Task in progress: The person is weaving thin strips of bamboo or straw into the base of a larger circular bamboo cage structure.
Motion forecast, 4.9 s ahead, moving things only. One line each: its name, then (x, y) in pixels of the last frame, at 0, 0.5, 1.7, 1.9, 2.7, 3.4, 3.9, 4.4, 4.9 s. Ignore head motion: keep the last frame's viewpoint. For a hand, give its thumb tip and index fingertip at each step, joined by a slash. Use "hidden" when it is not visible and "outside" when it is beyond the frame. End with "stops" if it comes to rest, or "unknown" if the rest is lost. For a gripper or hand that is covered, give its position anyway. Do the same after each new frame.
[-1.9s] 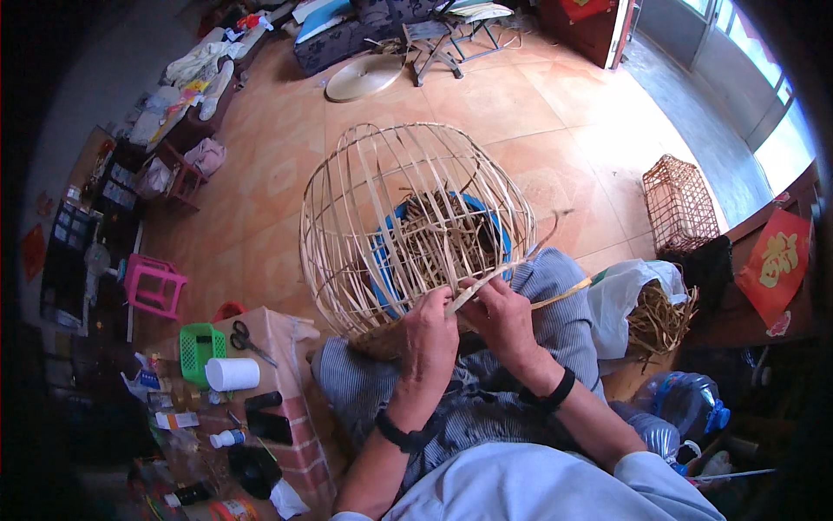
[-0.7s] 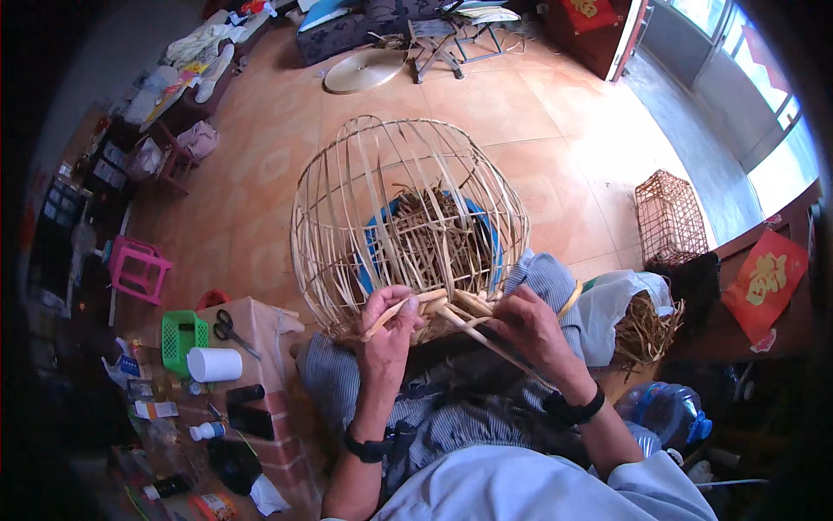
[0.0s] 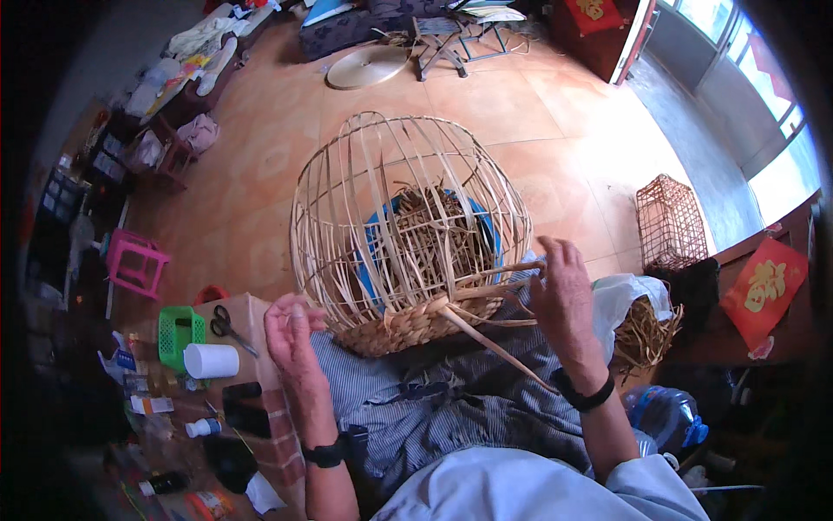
round bamboo basket frame: (410, 234) (408, 233) (412, 228) (408, 232) (398, 229) (412, 231) (406, 228) (399, 234) (375, 241)
long straw weaving strip: (492, 289) (492, 297) (481, 305) (483, 302) (475, 289) (421, 312) (465, 301) hidden hidden
long golden straw strip: (497, 349) (497, 349) (497, 349) (497, 349) (497, 349) (438, 382) (416, 350) (434, 272) (380, 246)
left hand: (294, 308)/(294, 296) (325, 314)/(324, 308) (450, 309)/(445, 282) (451, 309)/(441, 272) (454, 285)/(441, 273) (385, 305)/(375, 289) (390, 340)/(392, 298) (412, 310)/(403, 293) (418, 312)/(396, 281)
right hand: (534, 274)/(541, 250) (537, 293)/(542, 290) (495, 312)/(496, 301) (486, 307)/(494, 290) (483, 271)/(493, 293) (437, 302)/(450, 299) (419, 361)/(437, 337) (553, 271)/(512, 291) (401, 241)/(398, 244)

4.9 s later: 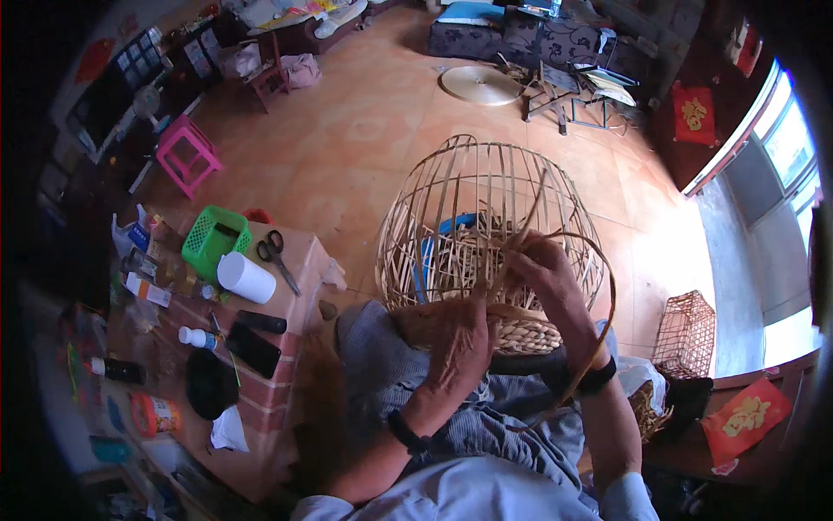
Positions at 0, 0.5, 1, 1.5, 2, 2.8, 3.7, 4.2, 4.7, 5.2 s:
round bamboo basket frame: (488, 242) (493, 243) (493, 243) (496, 243) (497, 242) (508, 243) stops
long golden straw strip: (518, 247) (479, 300) (478, 321) (475, 327) (489, 306) (468, 322) (461, 308) (496, 312) (584, 322) (593, 319)
left hand: (492, 318)/(491, 283) (492, 302)/(489, 284) (492, 298)/(487, 291) (494, 297)/(481, 294) (482, 305)/(477, 295) (486, 287)/(476, 286) (421, 287)/(430, 297) (418, 301)/(430, 297) (471, 315)/(497, 296) (467, 303)/(480, 288)
right hand: (513, 252)/(506, 254) (497, 260)/(504, 259) (484, 253)/(488, 253) (488, 257)/(488, 249) (504, 261)/(496, 258) (509, 285)/(521, 265) (507, 323)/(515, 307) (537, 327)/(523, 338) (617, 339)/(598, 343) (510, 319)/(519, 309)

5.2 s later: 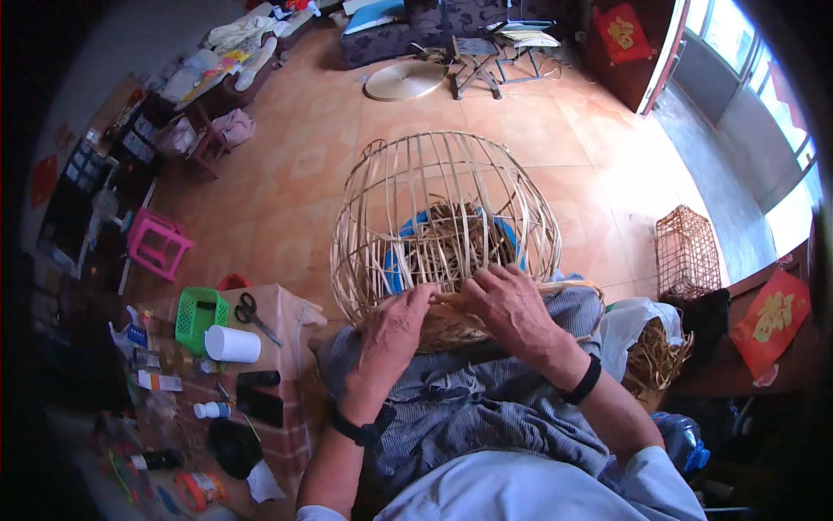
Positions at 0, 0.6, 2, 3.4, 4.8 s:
round bamboo basket frame: (445, 240) (463, 240) (471, 242) (468, 240) (478, 239)
long golden straw strip: (553, 285) (488, 313) (511, 327) (519, 329) (523, 332)
left hand: (423, 308)/(430, 289) (405, 309)/(413, 291) (399, 298)/(408, 291) (395, 299)/(403, 290) (394, 296)/(401, 287)
right hand: (469, 310)/(475, 297) (558, 334)/(549, 316) (603, 348)/(606, 343) (632, 321)/(638, 319) (623, 324)/(627, 325)

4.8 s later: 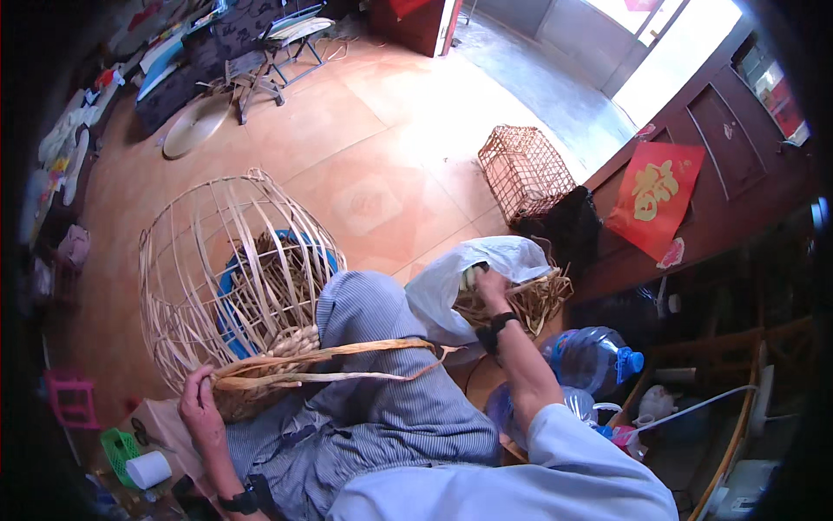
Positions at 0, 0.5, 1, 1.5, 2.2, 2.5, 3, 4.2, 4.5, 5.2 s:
round bamboo basket frame: (241, 289) (229, 297) (230, 296) (224, 302) (227, 299) stops
white and green plastic bag: (458, 280) (452, 287) (459, 289) (441, 298) (444, 294) (456, 280) (459, 289) (457, 294) (462, 298) (480, 288)
large bundle of dried straw: (527, 297) (527, 297) (527, 297) (527, 297) (527, 297) (527, 297) (527, 297) (527, 297) (503, 296) (520, 267)
long golden straw strip: (332, 352) (319, 359) (321, 357) (317, 363) (318, 361) (316, 359) (316, 362) stops
right hand: (462, 272)/(468, 269) (424, 327)/(421, 323) (450, 312)/(446, 299) (455, 264)/(452, 257) (456, 314)/(456, 306) (412, 334)/(413, 330) (433, 337)/(434, 334) (425, 358)/(427, 355) (423, 369)/(424, 366) (433, 360)/(434, 356)

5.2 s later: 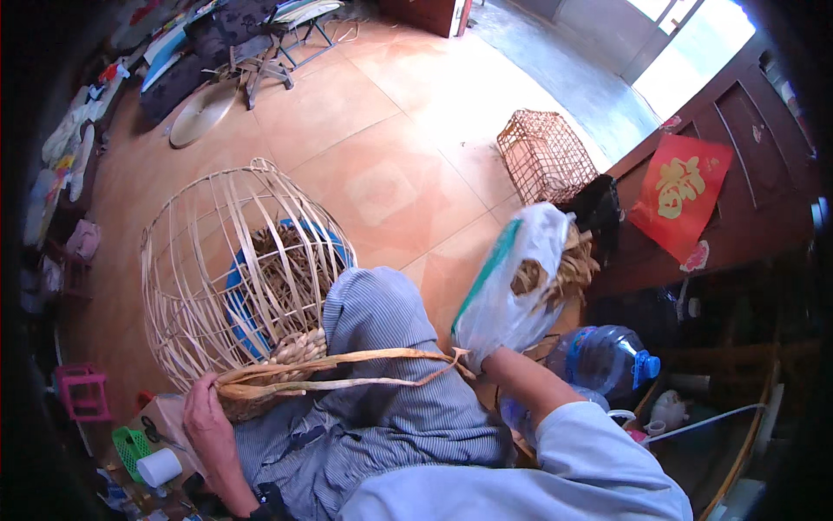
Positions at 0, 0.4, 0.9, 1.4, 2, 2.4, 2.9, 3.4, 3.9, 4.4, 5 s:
white and green plastic bag: (510, 280) (516, 283) (507, 264) (471, 266) (448, 264) (445, 269) (431, 284) (424, 273) (461, 347) stops
large bundle of dried straw: (557, 268) (523, 238) (560, 283) (522, 272) (561, 249) (652, 253) (486, 251) (466, 246) stops
small bunch of dried straw: hidden hidden hidden hidden hidden hidden hidden (544, 325) (536, 312) (526, 299) (515, 305)
left hand: (207, 390)/(208, 378) (466, 362)/(482, 343) (452, 332)/(453, 332) (435, 342)/(434, 342) (452, 332)/(452, 336) (455, 337)/(456, 338) (448, 340)/(448, 340) (443, 341)/(439, 343) (451, 346)/(449, 346) (437, 367)/(439, 360) (439, 365)/(439, 361)
right hand: (456, 352)/(457, 348) (462, 323)/(465, 319) (470, 316)/(470, 311) (529, 282)/(524, 271) (614, 274)/(623, 250) (677, 264)/(689, 232) (504, 209)/(526, 187) (421, 313)/(424, 303) (554, 327)/(566, 321) (526, 338)/(542, 327) (494, 349)/(495, 351)

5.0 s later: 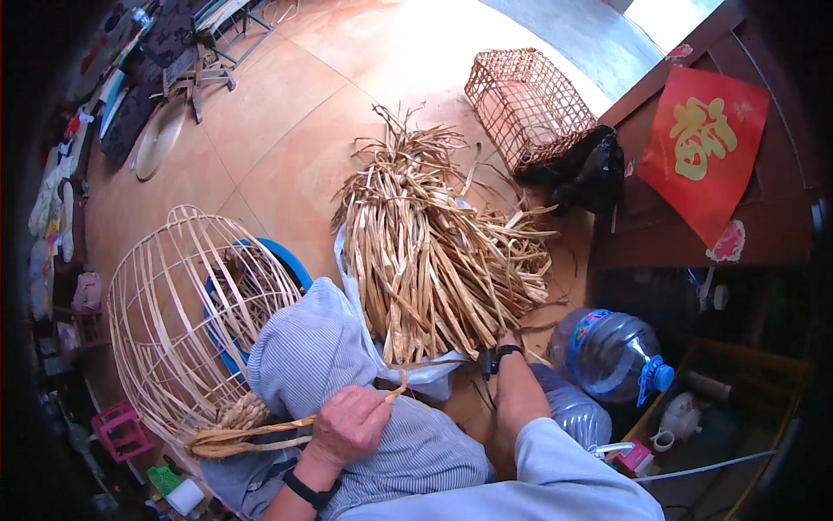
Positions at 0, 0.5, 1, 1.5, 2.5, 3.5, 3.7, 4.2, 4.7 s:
small bunch of dried straw: (514, 280) (536, 288) (529, 270) (460, 270) (447, 279) hidden hidden hidden hidden
long golden straw strip: (280, 427) (279, 424) (278, 417) (275, 411) (290, 406) (253, 404) (229, 397) (308, 377) (306, 389)
left hand: (385, 412)/(383, 409) (391, 412)/(386, 412) (391, 410)/(388, 409) (392, 408)/(389, 406) (262, 485)/(257, 475) (195, 447)/(185, 441) (201, 432)/(191, 425) (201, 426)/(194, 415) (200, 426)/(188, 418)
right hand: (496, 329)/(498, 330) (534, 313)/(533, 299) (535, 314)/(560, 243) (419, 325)/(427, 294) (462, 304)/(470, 299) (236, 412)/(222, 392) (211, 438)/(204, 430) (205, 410)/(204, 405) (201, 420)/(198, 416)

